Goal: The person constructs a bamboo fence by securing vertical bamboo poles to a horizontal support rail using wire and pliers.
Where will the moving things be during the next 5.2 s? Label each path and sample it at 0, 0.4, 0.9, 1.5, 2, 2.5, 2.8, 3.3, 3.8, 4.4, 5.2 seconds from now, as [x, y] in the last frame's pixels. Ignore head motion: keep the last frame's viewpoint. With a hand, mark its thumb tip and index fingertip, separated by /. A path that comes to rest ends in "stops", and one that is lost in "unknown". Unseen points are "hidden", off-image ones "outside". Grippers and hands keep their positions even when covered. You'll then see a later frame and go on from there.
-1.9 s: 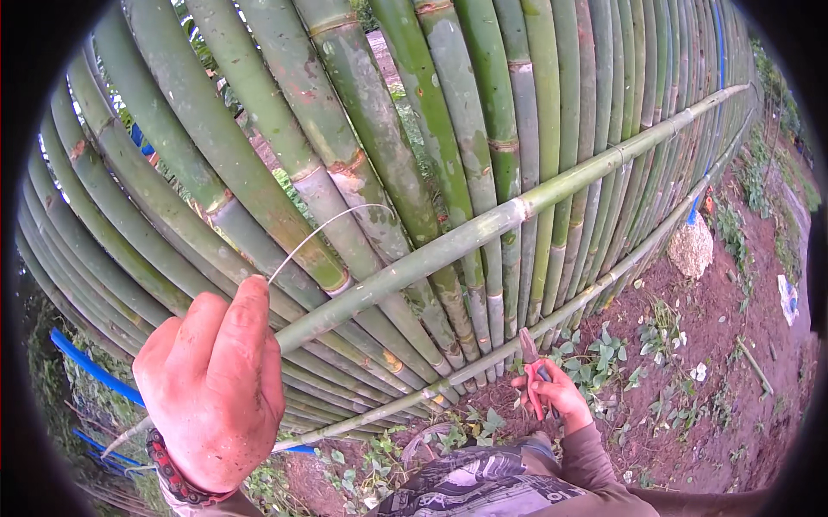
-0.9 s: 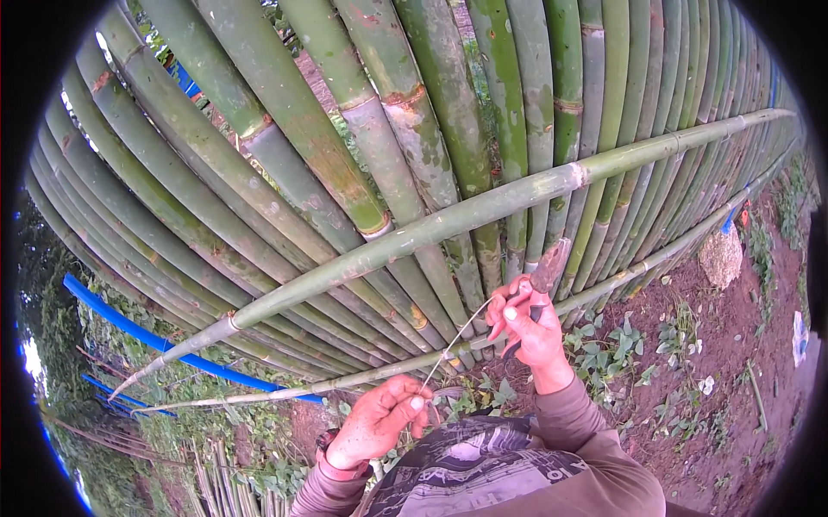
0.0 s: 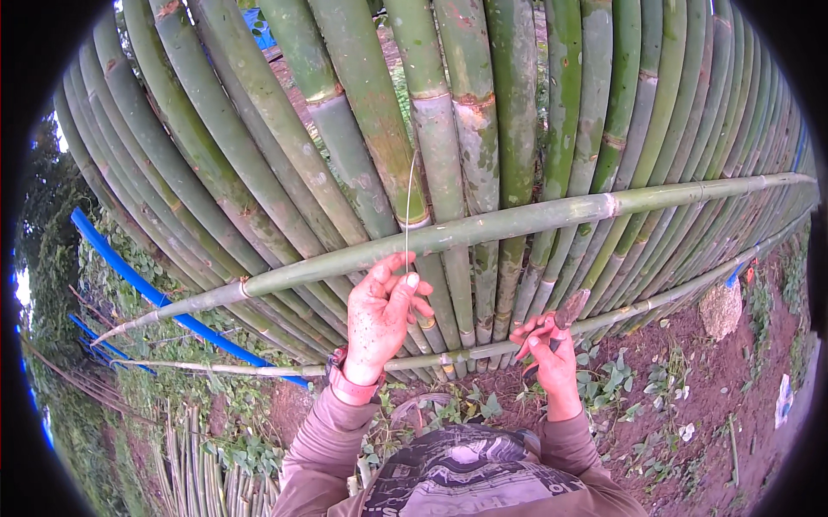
red-handled pliers: [556, 326] [537, 340] [500, 354] [500, 359] [470, 330] [461, 307] [461, 311] [461, 325] [467, 326] [462, 304] [459, 304]
thin metal tie wire: [409, 200] [411, 197] [423, 166] hidden hidden hidden [436, 218] [439, 236] [441, 240] [445, 238] [454, 235]
left hand: [411, 277]/[413, 259] [398, 209]/[414, 196] [419, 188]/[423, 172] [423, 162]/[425, 151] [429, 160]/[429, 150] [432, 164]/[432, 156] [431, 192]/[423, 186] [443, 278]/[445, 264] [444, 273]/[439, 267] [458, 272]/[458, 267] [484, 267]/[487, 259]
right hand: [532, 338]/[541, 321] [512, 356]/[518, 342] [492, 390]/[489, 352] [489, 392]/[487, 356] [468, 351]/[461, 324] [455, 326]/[451, 305] [454, 333]/[451, 315] [456, 349]/[449, 329] [464, 352]/[455, 324] [482, 333]/[449, 306] [452, 342]/[476, 305]

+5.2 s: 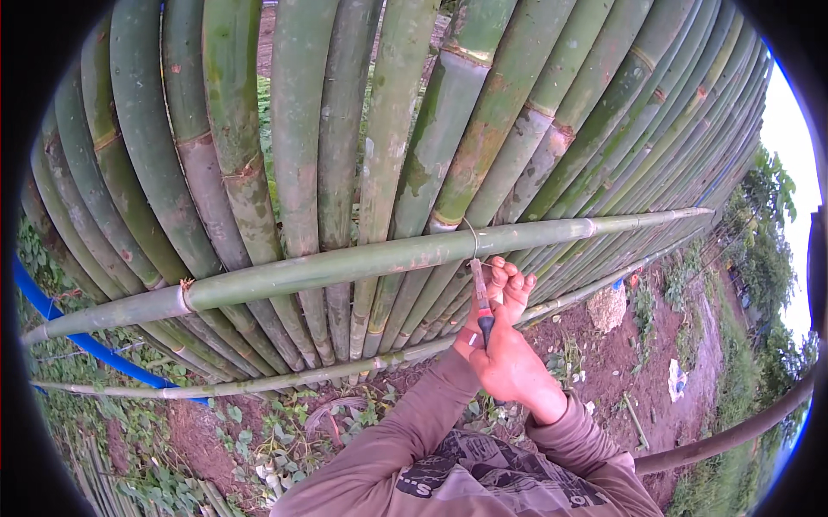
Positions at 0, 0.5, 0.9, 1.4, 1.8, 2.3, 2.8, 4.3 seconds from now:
red-handled pliers: [484, 310] [478, 303] [504, 280] [537, 249] [525, 310] [480, 314] [486, 310] [453, 423]
thin metal tie wire: [474, 239] [468, 243] [462, 231] [470, 241] [467, 242] [464, 245] [466, 239] [457, 244]
left hand: [499, 274]/[502, 266] [478, 291]/[485, 290] [506, 271]/[509, 259] [462, 260]/[465, 251] [455, 264]/[455, 252] [451, 272]/[453, 259] [451, 274]/[452, 260] [384, 241]/[385, 232]
right hand: [485, 349]/[496, 311] [476, 354]/[503, 303] [476, 352]/[496, 306] [552, 261]/[538, 234] [532, 348]/[512, 311] [486, 349]/[463, 315] [496, 335]/[470, 313] [456, 425]/[447, 406]

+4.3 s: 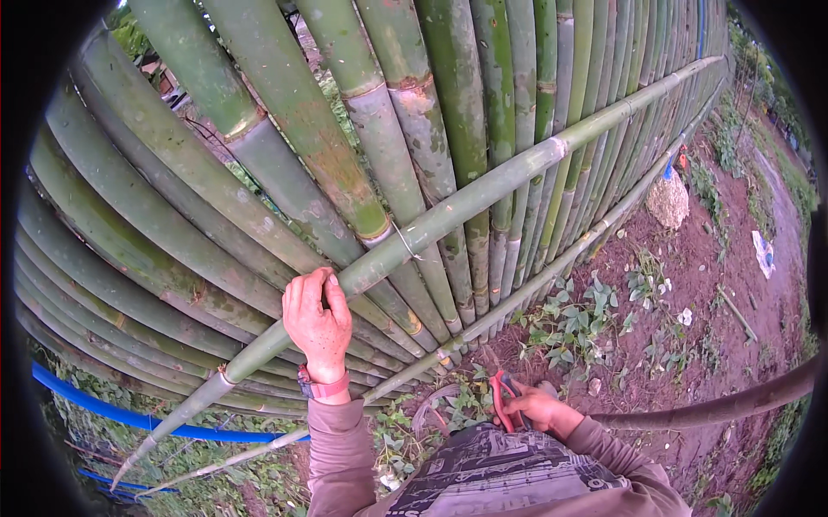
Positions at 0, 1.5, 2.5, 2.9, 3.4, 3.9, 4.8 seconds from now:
red-handled pliers: [506, 398] [462, 301] [492, 318] [538, 254] [529, 241] [532, 326] [501, 451]
left hand: [335, 275]/[330, 269] [374, 282]/[347, 261] [404, 249]/[384, 233] [398, 254]/[389, 247] [402, 262]/[396, 255] [397, 400]/[390, 395] [393, 457]/[390, 459]
right hand: [507, 400]/[499, 381] [491, 357]/[464, 332] [511, 352]/[492, 318] [523, 292]/[521, 270] [514, 276]/[511, 258] [530, 345]/[526, 337] [494, 460]/[501, 455]

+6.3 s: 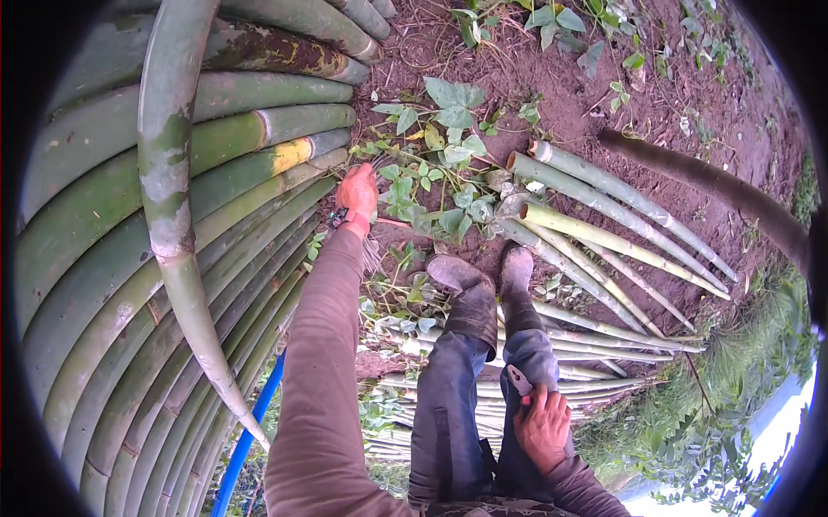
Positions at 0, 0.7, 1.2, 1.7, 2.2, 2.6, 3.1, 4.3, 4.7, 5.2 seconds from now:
red-handled pliers: [525, 392] [541, 366] [590, 401] outside outside hidden hidden hidden hidden hidden
thin metal tie wire: hidden [451, 413] [435, 499] outside outside outside hidden hidden hidden hidden
left hand: [371, 177]/[369, 174] [418, 415]/[413, 413] [459, 514]/[458, 508] outside outside outside outside unknown
right hand: [526, 412]/[542, 387] [540, 356]/[525, 361] [570, 426]/[562, 407] outside outside unknown

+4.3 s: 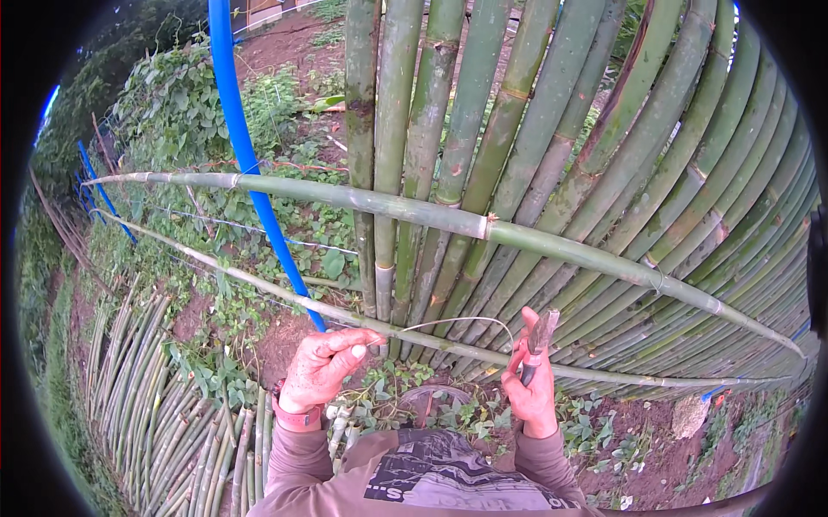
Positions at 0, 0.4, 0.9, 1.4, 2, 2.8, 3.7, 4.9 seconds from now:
red-handled pliers: [532, 357] [560, 320] [574, 326] [530, 364] [505, 375] [482, 376] [423, 292] [436, 252]
thin metal tie wire: [455, 319] [433, 302] [414, 226] [401, 153] [424, 167] hidden hidden [426, 208]
left hand: [360, 348]/[372, 337] [354, 356]/[368, 349] [347, 320]/[357, 304] [375, 228]/[375, 208] [404, 199]/[407, 182] [413, 175]/[417, 155] [403, 189]/[409, 183] [430, 244]/[433, 241]
right hand: [505, 379]/[521, 324] [529, 345]/[544, 313] [539, 326]/[557, 311] [503, 375]/[518, 361] [482, 388]/[494, 373] [461, 394]/[469, 377] [417, 309]/[413, 285] [457, 272]/[423, 250]

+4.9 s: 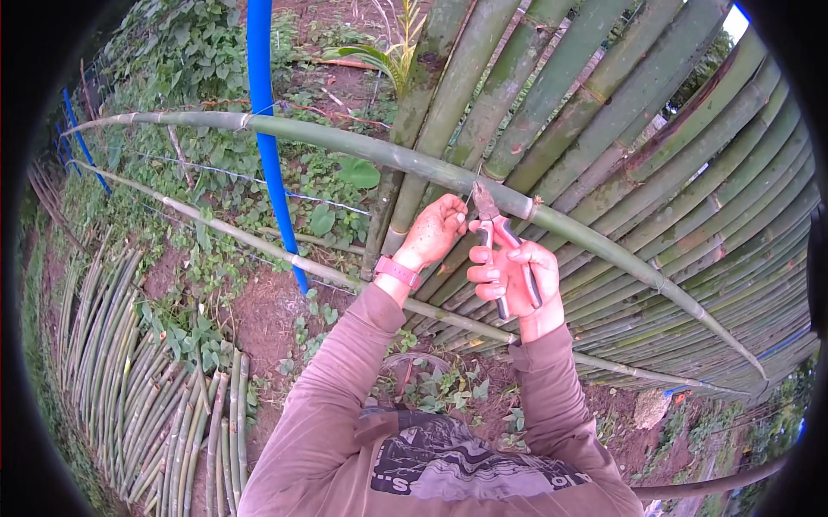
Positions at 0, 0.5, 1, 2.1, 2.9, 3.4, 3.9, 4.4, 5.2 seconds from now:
red-handled pliers: [495, 230] [492, 208] [481, 235] [469, 241] [468, 250] [479, 239] [484, 237] [507, 216] [480, 255]
thin metal tie wire: [475, 181] [482, 196] [484, 197] [511, 191] [470, 192] [476, 190] [480, 189] [482, 188] [470, 187]
left hand: [462, 216]/[466, 213] [486, 229]/[488, 222] [506, 221]/[509, 219] [495, 192]/[496, 190] [446, 192]/[444, 188] [449, 201]/[447, 198] [434, 188]/[438, 181] [437, 159]/[434, 154] [424, 155]/[421, 154]
right hand: [517, 253]/[480, 225] [522, 227]/[486, 206] [487, 267]/[484, 231] [474, 277]/[484, 243] [479, 286]/[459, 252] [479, 258]/[467, 241] [481, 253]/[470, 236] [521, 244]/[526, 211] [492, 274]/[470, 257]

